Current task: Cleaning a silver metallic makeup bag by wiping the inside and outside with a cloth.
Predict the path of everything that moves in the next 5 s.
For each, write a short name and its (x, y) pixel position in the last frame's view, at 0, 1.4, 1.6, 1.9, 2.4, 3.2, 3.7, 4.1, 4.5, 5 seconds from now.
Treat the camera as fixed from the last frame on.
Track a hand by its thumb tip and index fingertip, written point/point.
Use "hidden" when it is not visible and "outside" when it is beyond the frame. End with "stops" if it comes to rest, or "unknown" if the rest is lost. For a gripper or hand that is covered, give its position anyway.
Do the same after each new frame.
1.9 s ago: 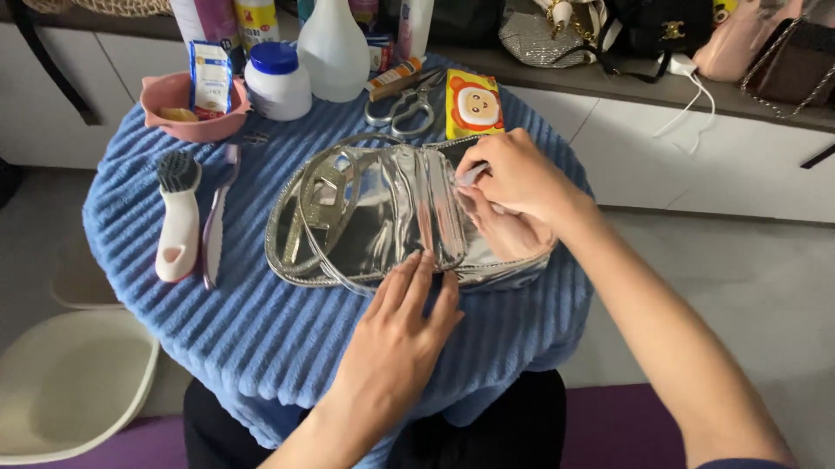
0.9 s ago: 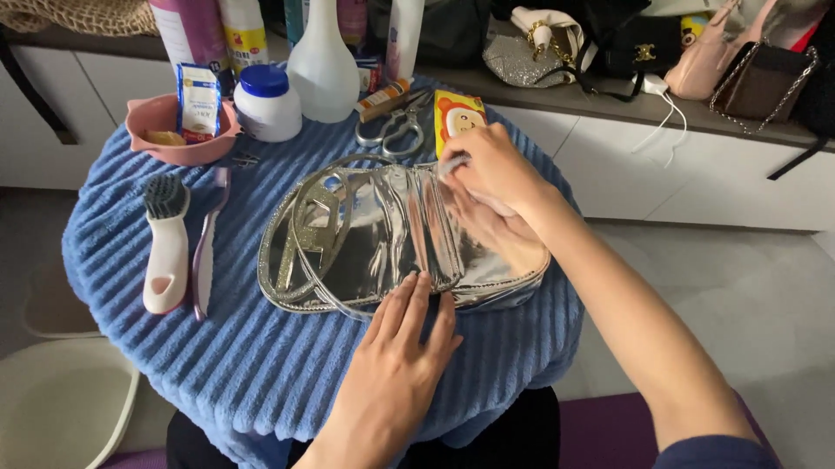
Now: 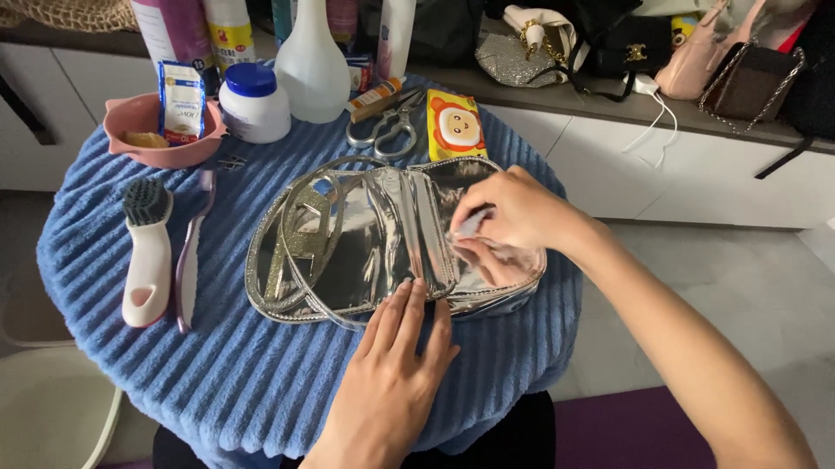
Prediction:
pink-grey cleaning cloth: (472, 223) (479, 244) (474, 242) (499, 272) (512, 276) (474, 211) (482, 226) (465, 191) (458, 166) (477, 182)
right hand: (489, 227)/(457, 225) (478, 260)/(461, 258) (480, 259)/(463, 257) (510, 283)/(476, 294) (535, 282)/(490, 292) (472, 221)/(454, 217) (480, 241)/(461, 234) (469, 195)/(448, 197) (463, 172)/(440, 165) (477, 195)/(461, 184)

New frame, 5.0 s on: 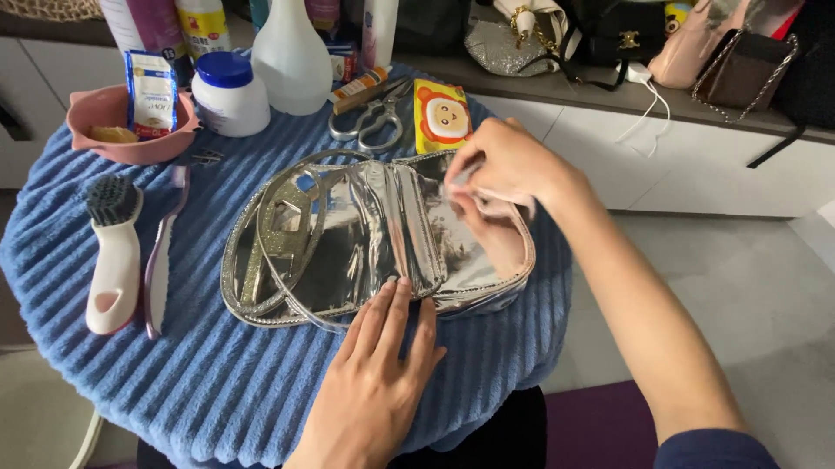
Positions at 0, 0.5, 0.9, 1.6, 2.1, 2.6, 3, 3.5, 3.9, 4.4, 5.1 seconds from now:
pink-grey cleaning cloth: (465, 176) (452, 194) (447, 153) (449, 183) (459, 219) (509, 278) (497, 258) (467, 200) (514, 266) (499, 245) (482, 198)
left hand: (441, 354)/(427, 300) (440, 353)/(426, 301) (439, 354)/(428, 300) (438, 354)/(427, 301) (442, 354)/(428, 302) (441, 355)/(427, 303) (440, 357)/(427, 302) (443, 359)/(429, 303) (443, 358)/(432, 303) (418, 365)/(456, 302) (440, 358)/(453, 302)
right hand: (465, 189)/(448, 178) (462, 203)/(440, 198) (450, 157)/(438, 153) (451, 188)/(442, 183) (460, 232)/(441, 226) (537, 280)/(489, 300) (498, 277)/(475, 271) (464, 214)/(454, 206) (534, 272)/(492, 274) (494, 273)/(478, 264) (477, 206)/(463, 205)

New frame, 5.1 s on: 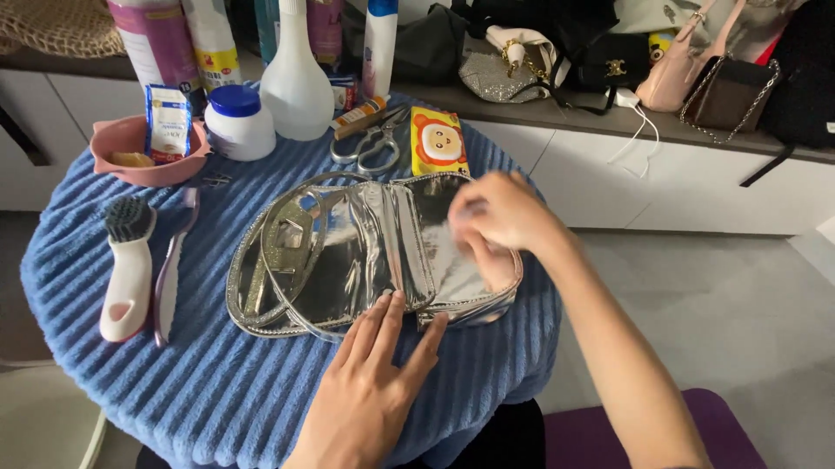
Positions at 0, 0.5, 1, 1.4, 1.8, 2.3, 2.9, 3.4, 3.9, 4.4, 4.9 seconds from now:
pink-grey cleaning cloth: (471, 212) (447, 165) (479, 199) (456, 170) (451, 168) (470, 201) (482, 208) (461, 184) (474, 194) (499, 230) (497, 237)
right hand: (466, 220)/(453, 219) (447, 171)/(434, 166) (474, 216)/(465, 209) (460, 178)/(447, 175) (457, 176)/(441, 172) (471, 212)/(459, 208) (478, 219)/(471, 215) (467, 189)/(454, 187) (471, 200)/(461, 200) (490, 238)/(477, 233) (504, 244)/(486, 237)

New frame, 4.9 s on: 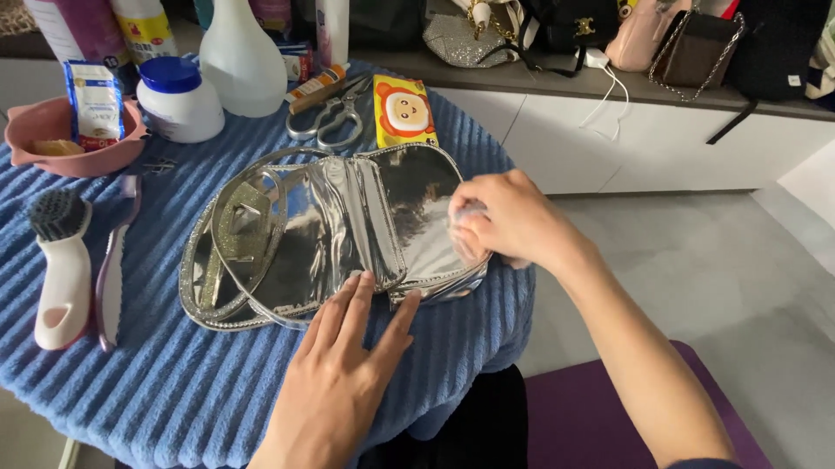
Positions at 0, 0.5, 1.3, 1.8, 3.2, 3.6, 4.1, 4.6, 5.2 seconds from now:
silver metallic bag: (339, 234) (339, 234) (339, 234) (339, 234) (335, 234) (339, 230) (344, 234) (362, 185) (366, 171)
pink-grey cleaning cloth: (470, 212) (440, 281) (439, 150) (474, 184) (408, 316) (434, 332) (492, 322) (502, 280) (493, 259)
left hand: (406, 350)/(414, 291) (406, 347)/(412, 291) (407, 348)/(414, 291) (407, 349)/(415, 289) (357, 349)/(353, 299) (345, 353)/(358, 311) (411, 333)/(390, 295) (390, 237)/(404, 211) (399, 204)/(420, 206)
right hand: (477, 218)/(458, 213) (457, 287)/(427, 283) (448, 153)/(426, 148) (468, 193)/(461, 189) (424, 327)/(393, 293) (425, 336)/(411, 300) (499, 283)/(504, 271) (505, 230)/(510, 216) (497, 201)/(508, 191)

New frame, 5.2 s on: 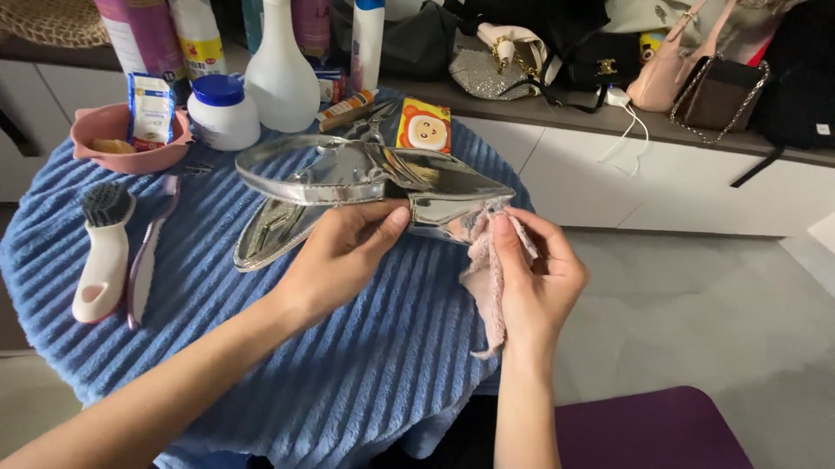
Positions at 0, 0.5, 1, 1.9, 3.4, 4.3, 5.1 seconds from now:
pink-grey cleaning cloth: (488, 276) (475, 270) (449, 285) (457, 229) (431, 227) (449, 240) (488, 241)
left hand: (401, 217)/(422, 222) (403, 230)/(424, 225) (393, 217)/(427, 205) (354, 177)/(436, 203) (349, 170)/(437, 199) (347, 174)/(440, 204) (345, 175)/(432, 207)
right hand: (494, 221)/(505, 213) (479, 242)/(472, 217) (447, 244)/(422, 245) (463, 248)/(441, 216) (414, 267)/(395, 240) (455, 264)/(425, 247) (502, 254)/(475, 211)

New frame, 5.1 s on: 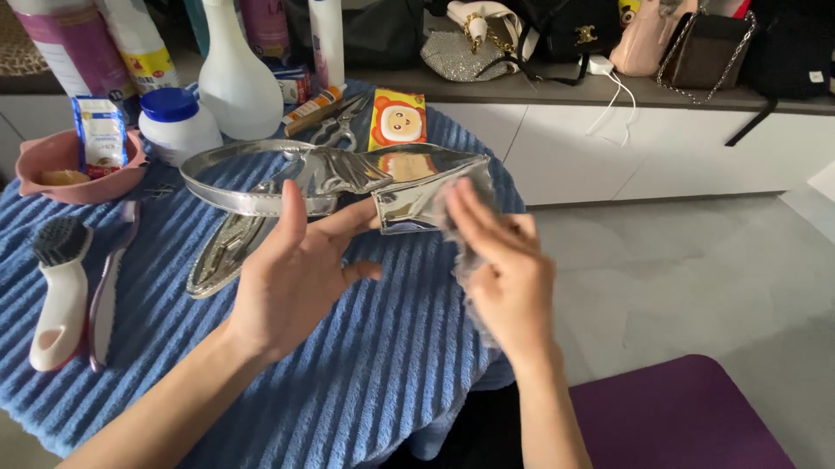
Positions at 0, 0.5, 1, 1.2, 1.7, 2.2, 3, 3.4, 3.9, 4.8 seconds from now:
silver metallic bag: (343, 189) (332, 191) (336, 203) (334, 197) (322, 177) (308, 151) (265, 161) (270, 163) (352, 206) (305, 200)
pink-grey cleaning cloth: (465, 234) (489, 255) (450, 317) (361, 310) (357, 274) (328, 229) (304, 239) (306, 220) (375, 340) (346, 303)
left hand: (287, 185)/(397, 206) (236, 181)/(338, 199) (307, 203)/(327, 205) (321, 196)/(344, 204) (152, 133)/(169, 149) (155, 118)/(205, 102) (197, 121)/(229, 131) (195, 130)/(209, 145) (229, 178)/(292, 178) (187, 129)/(266, 144)
right hand: (483, 245)/(446, 205) (488, 232)/(495, 213) (457, 293)/(476, 251) (360, 290)/(345, 257) (360, 269)/(328, 205) (343, 232)/(292, 181) (341, 240)/(257, 213) (323, 216)/(244, 202) (336, 332)/(342, 320) (350, 186)/(299, 174)

